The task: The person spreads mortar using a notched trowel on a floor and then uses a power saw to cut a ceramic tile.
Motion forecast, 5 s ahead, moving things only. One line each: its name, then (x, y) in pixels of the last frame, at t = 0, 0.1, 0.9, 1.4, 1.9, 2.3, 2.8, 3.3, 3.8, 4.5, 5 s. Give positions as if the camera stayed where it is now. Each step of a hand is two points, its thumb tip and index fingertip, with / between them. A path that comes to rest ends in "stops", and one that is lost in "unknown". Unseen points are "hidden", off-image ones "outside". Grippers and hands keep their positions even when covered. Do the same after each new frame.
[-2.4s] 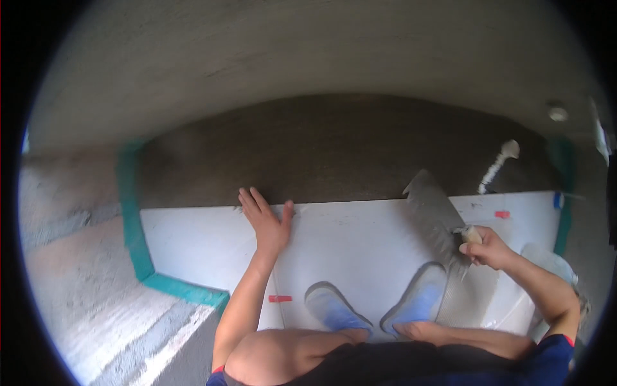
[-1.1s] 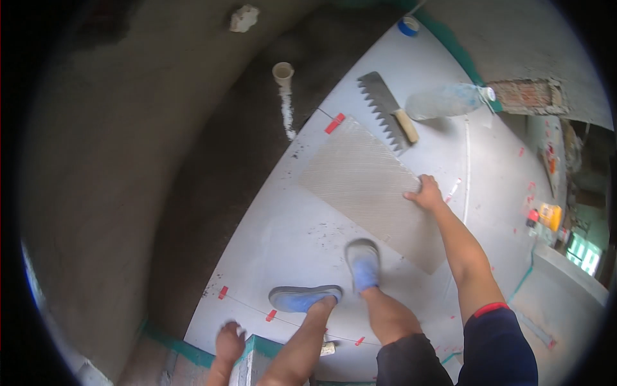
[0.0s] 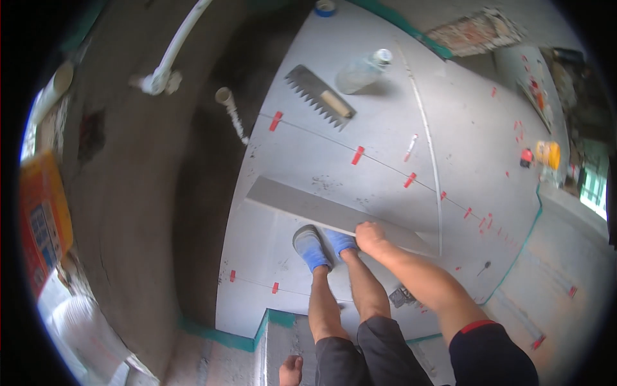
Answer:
grey rectangular ceramic tile: (337, 215) (340, 216) (458, 279) (497, 272) (509, 246) (536, 216) (569, 179) (562, 164) (565, 140) (589, 163) (587, 148)
left hand: (299, 359)/(297, 357) (292, 362)/(290, 359) (344, 363)/(336, 353) unknown
right hand: (361, 234)/(361, 234) (358, 235)/(357, 235) (452, 327)/(450, 324) (461, 332)/(460, 326) (480, 306)/(474, 308) (515, 261)/(508, 266) (561, 195)/(555, 199) (562, 187)/(557, 185) (565, 143)/(562, 145) (587, 164)/(585, 166) (586, 148)/(584, 150)

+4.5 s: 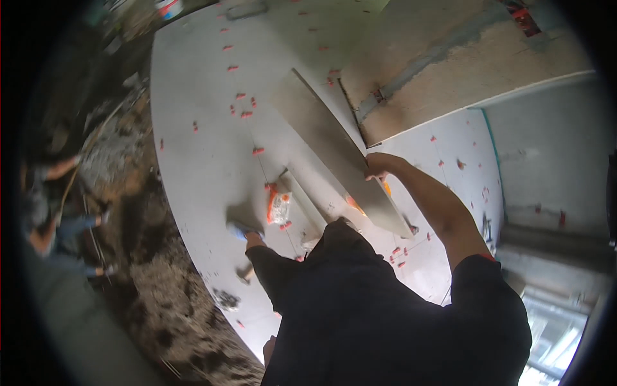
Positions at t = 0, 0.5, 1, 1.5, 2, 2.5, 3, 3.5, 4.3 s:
grey rectangular ceramic tile: (342, 154) (285, 151) (230, 119) (227, 85) (196, 37) (175, 28) (150, 24) (134, 42) (100, 40)
left hand: (266, 329)/(270, 331) (73, 192)/(75, 187) (147, 229)/(149, 232) (139, 133)/(142, 137) (118, 45)/(119, 49) (116, 86)/(118, 89) (86, 64)/(86, 67) unknown
right hand: (371, 179)/(371, 175) (302, 169)/(307, 167) (246, 147)/(252, 150) (237, 99)/(245, 99) (200, 43)/(206, 43) (180, 22)/(185, 21) (150, 17)/(154, 17) (133, 39)/(137, 39) (91, 43)/(94, 43)

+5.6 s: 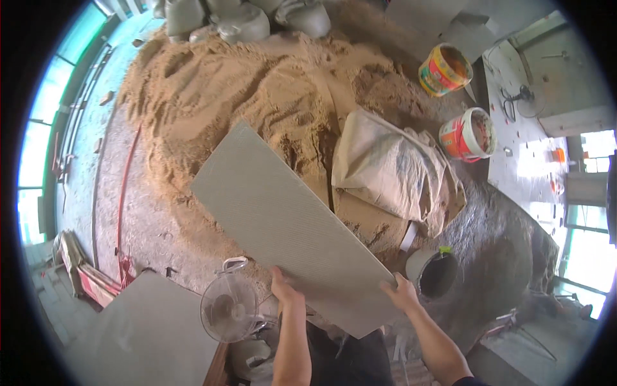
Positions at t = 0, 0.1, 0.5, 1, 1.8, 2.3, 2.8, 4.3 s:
grey rectangular ceramic tile: (294, 232) (287, 227) (294, 186) (297, 188) (300, 192) (323, 205) (303, 198) (297, 206)
empty brown cement sack: (395, 172) (395, 172) (395, 172) (395, 172) (399, 121) (415, 136) stops
handheld power saw with blue handle: (359, 341) (359, 341) (359, 341) (359, 341) (359, 341) (359, 341) hidden (398, 276)
left hand: (274, 267)/(283, 262) (264, 249)/(272, 248) (276, 207)/(272, 216) (309, 244)/(302, 247) (299, 220)/(302, 222) (309, 231)/(314, 230) (290, 225)/(293, 225) (220, 250)/(217, 242)
right hand: (381, 284)/(393, 276) (366, 270)/(377, 268) (350, 226)/(363, 223) (337, 296)/(337, 296) (388, 159)/(383, 156) (395, 338)/(390, 338) (339, 333)/(342, 335) (413, 287)/(411, 289)

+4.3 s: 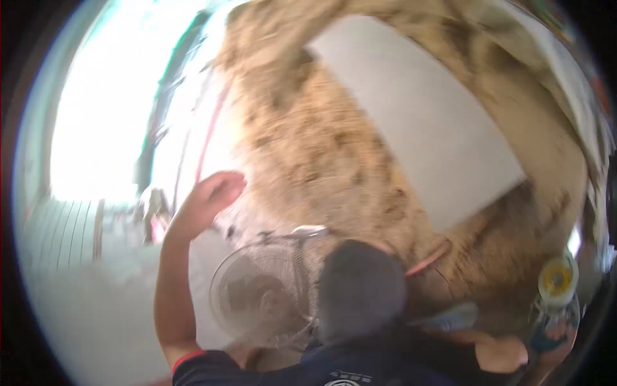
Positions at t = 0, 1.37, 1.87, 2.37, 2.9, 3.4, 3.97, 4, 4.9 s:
grey rectangular ceramic tile: (419, 121) (419, 121) (419, 121) (419, 121) (419, 121) (394, 124) (394, 132) stops
handheld power saw with blue handle: (555, 299) (552, 251) (545, 239) (556, 227) (545, 185) (558, 187) (533, 184) (532, 182) (526, 165)
left hand: (240, 199)/(244, 188) (211, 320)/(218, 319) (198, 304)/(198, 305) (304, 257)/(303, 247) (386, 307)/(392, 309) (432, 224)/(440, 238) (424, 221)/(436, 233) stops
right hand: (573, 322)/(569, 326) (574, 278)/(574, 263) (573, 261)/(571, 240) (590, 247)/(584, 228) (572, 205)/(572, 193) (576, 215)/(578, 203) (549, 208)/(552, 196) (549, 206)/(551, 194) (541, 182)/(544, 173)

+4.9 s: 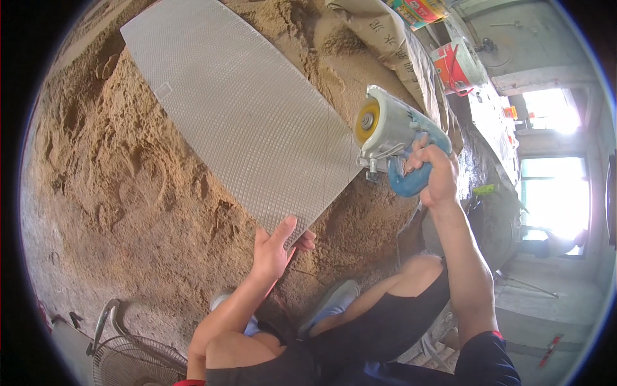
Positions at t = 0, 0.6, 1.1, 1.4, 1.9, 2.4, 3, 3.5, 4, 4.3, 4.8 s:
handheld power saw with blue handle: (397, 138) (396, 140) (397, 145) (397, 147) (398, 153) (397, 158) (398, 166) (398, 174) (397, 181) stops
right hand: (422, 152)/(424, 144) (422, 152)/(423, 144) (422, 157)/(422, 148) (423, 158)/(424, 149) (425, 164)/(425, 154) (425, 168)/(428, 162) (427, 176)/(428, 168) (428, 183)/(429, 174) (430, 191)/(429, 182) stops

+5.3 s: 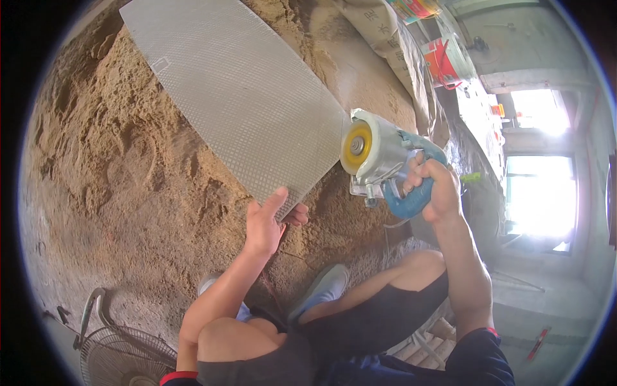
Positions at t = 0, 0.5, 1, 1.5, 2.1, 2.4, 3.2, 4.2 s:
handheld power saw with blue handle: (388, 161) (388, 168) (388, 148) (387, 128) (387, 108) (376, 96) (368, 91) (367, 92)
right hand: (421, 168)/(414, 156) (421, 175)/(421, 167) (418, 156)/(417, 149) (414, 135)/(413, 127) (411, 117)/(410, 113) (401, 102)/(402, 101) (393, 97)/(393, 95) (392, 95)/(391, 96)

